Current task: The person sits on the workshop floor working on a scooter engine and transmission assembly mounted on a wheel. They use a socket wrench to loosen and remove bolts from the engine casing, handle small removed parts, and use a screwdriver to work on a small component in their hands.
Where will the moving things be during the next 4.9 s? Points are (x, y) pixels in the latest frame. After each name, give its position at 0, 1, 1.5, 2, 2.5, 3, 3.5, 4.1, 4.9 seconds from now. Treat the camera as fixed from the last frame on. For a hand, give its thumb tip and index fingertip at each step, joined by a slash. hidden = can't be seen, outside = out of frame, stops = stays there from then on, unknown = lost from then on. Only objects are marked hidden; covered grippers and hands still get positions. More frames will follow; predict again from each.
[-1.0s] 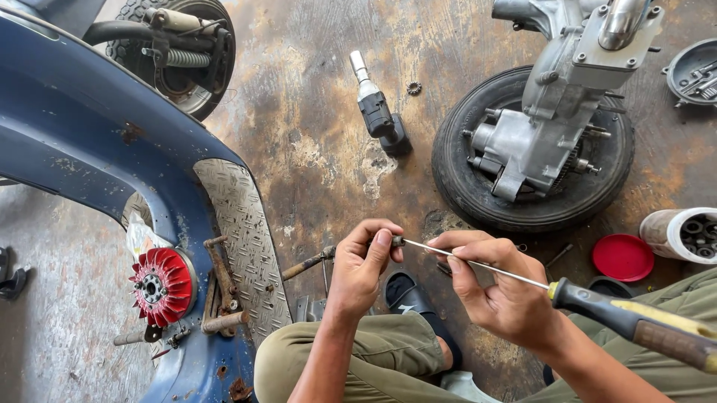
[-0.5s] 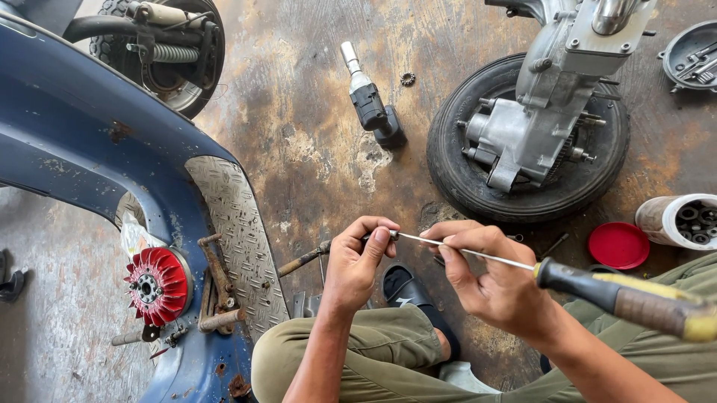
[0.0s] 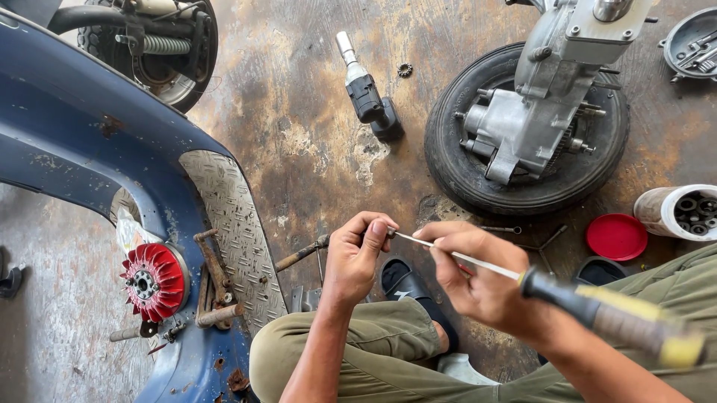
long screwdriver with black and yellow handle: (542, 285) (576, 253) (565, 253) (561, 247) (538, 279) (541, 275) (547, 274) (570, 244) (548, 271)
left hand: (382, 222)/(398, 227) (376, 222)/(392, 222) (379, 222)/(393, 221) (386, 223)/(399, 221) (386, 217)/(405, 230) (387, 214)/(409, 239) (379, 212)/(401, 250) (386, 220)/(401, 230) (388, 218)/(405, 239)
right hand: (432, 252)/(437, 248) (454, 246)/(470, 230) (448, 243)/(462, 231) (445, 241)/(458, 232) (436, 243)/(442, 248) (438, 241)/(444, 246) (441, 241)/(447, 244) (453, 240)/(469, 228) (444, 243)/(448, 242)

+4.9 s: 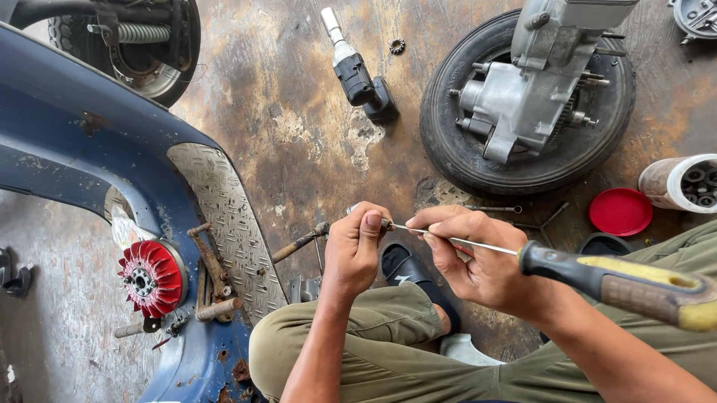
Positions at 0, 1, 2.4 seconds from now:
long screwdriver with black and yellow handle: (540, 260) (541, 260) (550, 209)
right hand: (432, 235)/(436, 234) (433, 244)/(441, 231) (437, 226)/(450, 209)

